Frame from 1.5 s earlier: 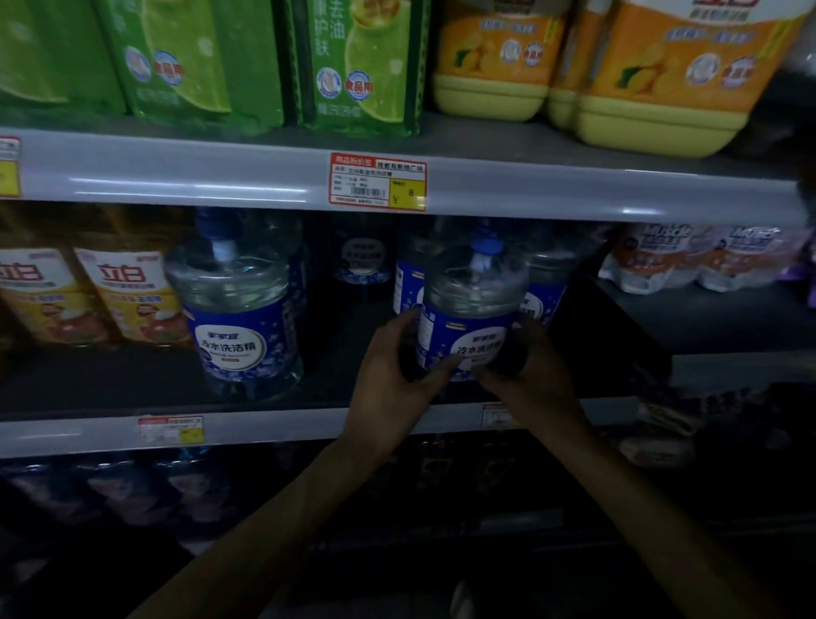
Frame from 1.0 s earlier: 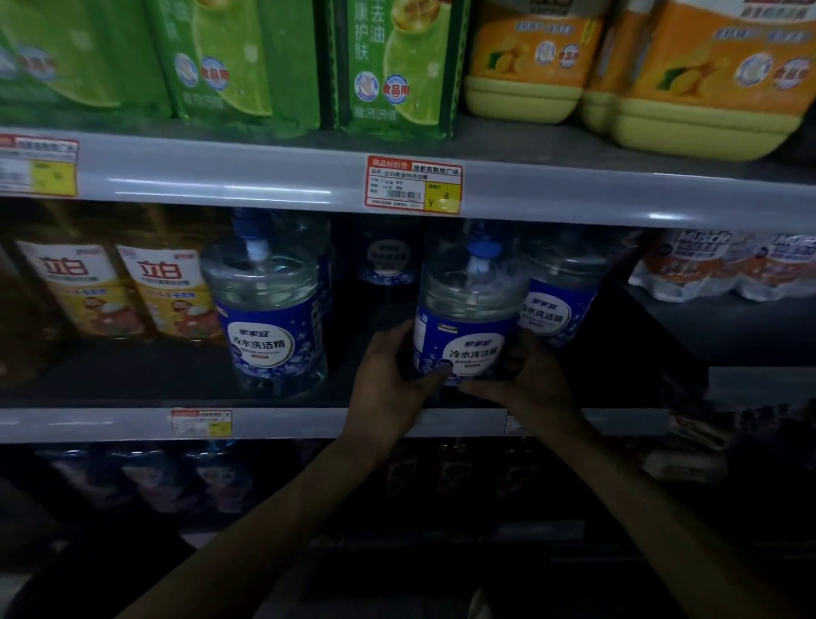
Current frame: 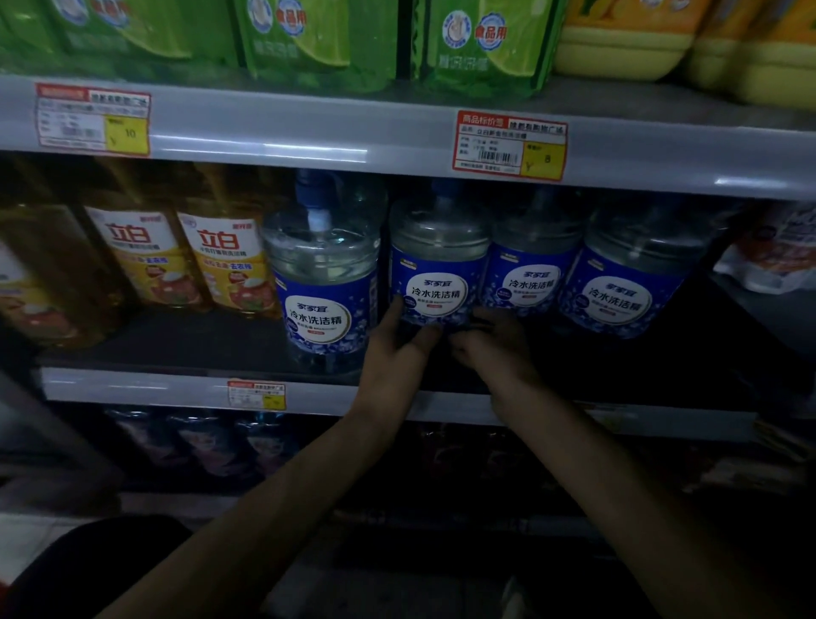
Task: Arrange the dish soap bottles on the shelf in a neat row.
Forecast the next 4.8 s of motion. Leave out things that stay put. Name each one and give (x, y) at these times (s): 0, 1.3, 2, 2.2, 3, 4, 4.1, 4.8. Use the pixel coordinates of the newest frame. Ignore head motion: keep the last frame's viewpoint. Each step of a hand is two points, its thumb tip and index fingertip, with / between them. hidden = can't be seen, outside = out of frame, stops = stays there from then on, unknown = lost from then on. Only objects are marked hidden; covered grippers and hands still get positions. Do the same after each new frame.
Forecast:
clear dish soap pump bottle with blue label: (436, 268) (435, 248) stops
clear dish soap pump bottle with blue label: (529, 263) (529, 263) (529, 263) (529, 263) (529, 263) (547, 263) stops
left hand: (430, 333)/(419, 297) (449, 304)/(428, 277) (450, 376)/(428, 320) (442, 392)/(417, 337) (438, 395)/(415, 336) (515, 318)/(494, 279) (517, 308)/(500, 271) (520, 302)/(506, 265)
right hand: (447, 341)/(457, 312) (437, 315)/(458, 276) (407, 366)/(421, 292) (413, 351)/(417, 293) (406, 339)/(411, 285) (524, 319)/(538, 279) (518, 319)/(538, 276) (541, 322)/(552, 276)

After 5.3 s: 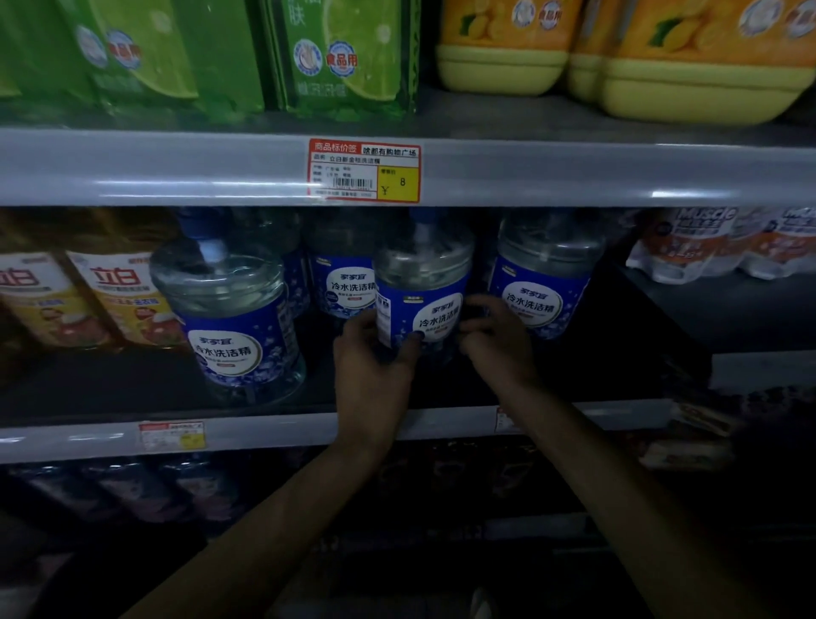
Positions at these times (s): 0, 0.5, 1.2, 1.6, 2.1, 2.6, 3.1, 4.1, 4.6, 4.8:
clear dish soap pump bottle with blue label: (422, 291) (420, 294) (563, 315) (620, 312) (635, 312) stops
left hand: (423, 334)/(385, 309) (422, 334)/(397, 293) (542, 379)/(504, 298) (608, 362)/(573, 302) (611, 353)/(590, 312) (611, 364)/(589, 319) (565, 372)/(536, 308) (420, 361)/(400, 310) (417, 365)/(402, 319) (416, 371)/(404, 325)
right hand: (467, 342)/(460, 300) (418, 359)/(445, 288) (522, 382)/(580, 308) (592, 377)/(646, 312) (606, 375)/(648, 325) (622, 376)/(661, 330) (577, 387)/(619, 315) (410, 337)/(445, 285) (406, 320)/(457, 277) (405, 318)/(457, 276)

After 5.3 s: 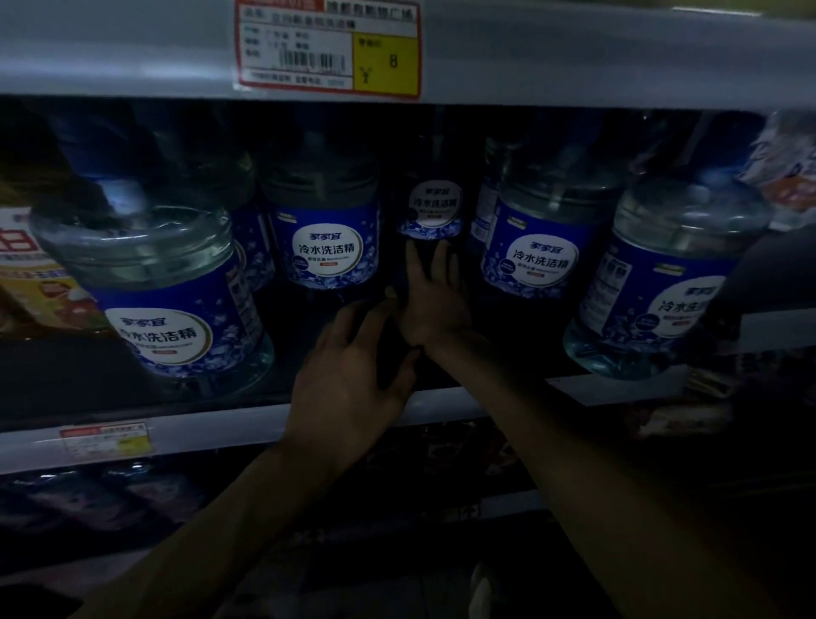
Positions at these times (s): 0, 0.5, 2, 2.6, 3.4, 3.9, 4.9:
clear dish soap pump bottle with blue label: (666, 271) (666, 271) (666, 271) (667, 269) (663, 280) (566, 268) (447, 246)
left hand: (414, 352)/(393, 297) (403, 359)/(383, 310) (525, 315)/(481, 240) (657, 326)/(602, 261) (648, 329)/(611, 272) (528, 341)/(492, 261) (431, 296)/(410, 243)
right hand: (389, 286)/(415, 238) (393, 282)/(420, 235) (577, 316)/(607, 238) (638, 333)/(679, 283) (636, 361)/(663, 280) (520, 355)/(591, 254) (432, 320)/(478, 249)

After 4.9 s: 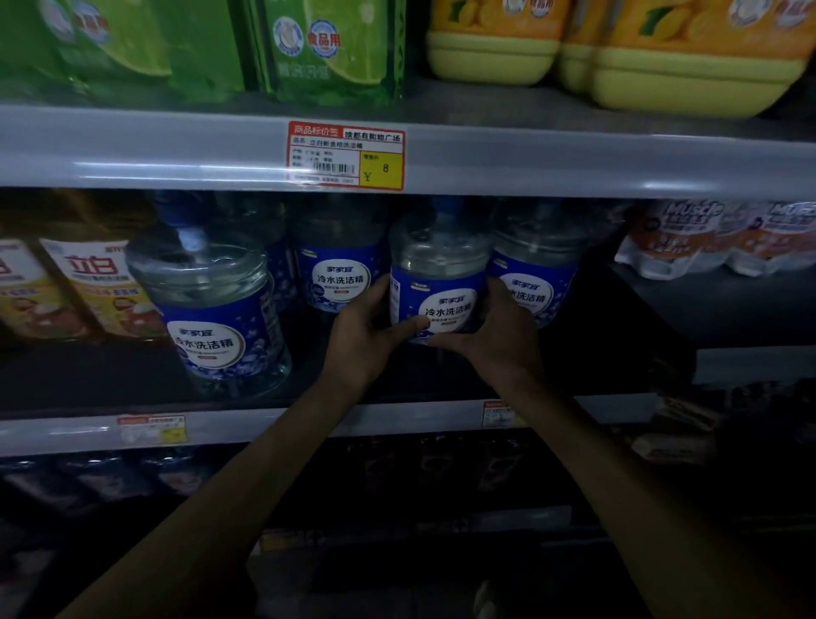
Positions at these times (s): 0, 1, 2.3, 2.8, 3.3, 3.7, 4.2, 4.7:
clear dish soap pump bottle with blue label: (439, 281) (433, 263) (432, 258) (434, 257) (446, 261) stops
clear dish soap pump bottle with blue label: (533, 268) (533, 268) (533, 268) (533, 268) (533, 268) (539, 266) (549, 269) (546, 287)
left hand: (423, 322)/(408, 277) (419, 308)/(414, 274) (430, 337)/(418, 282) (432, 348)/(418, 279) (477, 326)/(463, 271) (513, 310)/(497, 260) (529, 302)/(496, 265) (518, 321)/(485, 287)
right hand: (424, 342)/(466, 284) (430, 332)/(450, 274) (443, 320)/(438, 259) (443, 337)/(434, 272) (502, 315)/(532, 294) (518, 305)/(562, 280) (530, 319)/(564, 281) (520, 339)/(560, 287)

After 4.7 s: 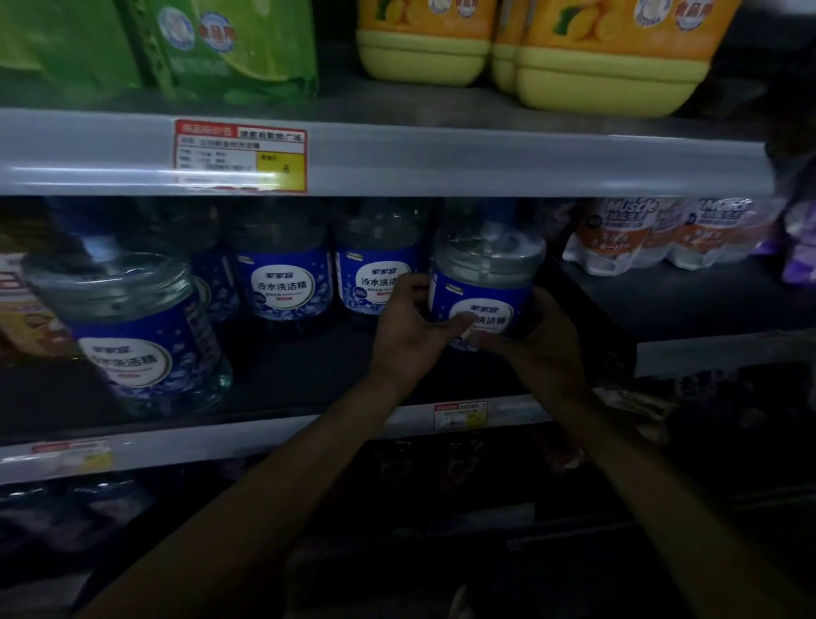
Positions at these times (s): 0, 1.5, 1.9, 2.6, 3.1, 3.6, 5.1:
clear dish soap pump bottle with blue label: (482, 287) (329, 311) stops
left hand: (466, 322)/(433, 289) (302, 348)/(286, 315) (272, 366)/(287, 377) (467, 348)/(470, 327) (475, 326)/(449, 277) (485, 313)/(435, 274) (474, 317)/(454, 287)
right hand: (468, 340)/(505, 286) (367, 354)/(386, 295) (437, 381)/(435, 386) (503, 335)/(504, 311) (479, 310)/(484, 284) (478, 298)/(481, 271) (472, 309)/(472, 275)

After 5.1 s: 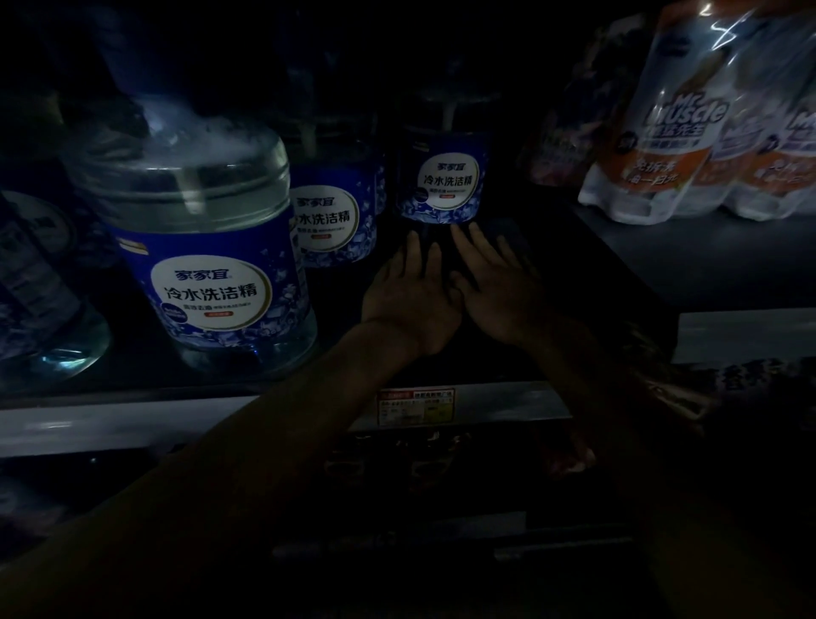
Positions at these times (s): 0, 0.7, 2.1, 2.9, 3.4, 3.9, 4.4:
clear dish soap pump bottle with blue label: (204, 253) (204, 253) (220, 246) (419, 270) (475, 222) (465, 214) (453, 201)
left hand: (452, 278)/(431, 239) (463, 309)/(443, 279) (226, 312)/(177, 245) (408, 333)/(339, 229) (466, 285)/(411, 202) (433, 291)/(403, 247) (433, 298)/(411, 244)
right hand: (451, 268)/(455, 224) (462, 297)/(470, 247) (223, 336)/(275, 250) (407, 332)/(456, 269) (454, 294)/(504, 231) (482, 294)/(505, 254) (475, 300)/(483, 248)

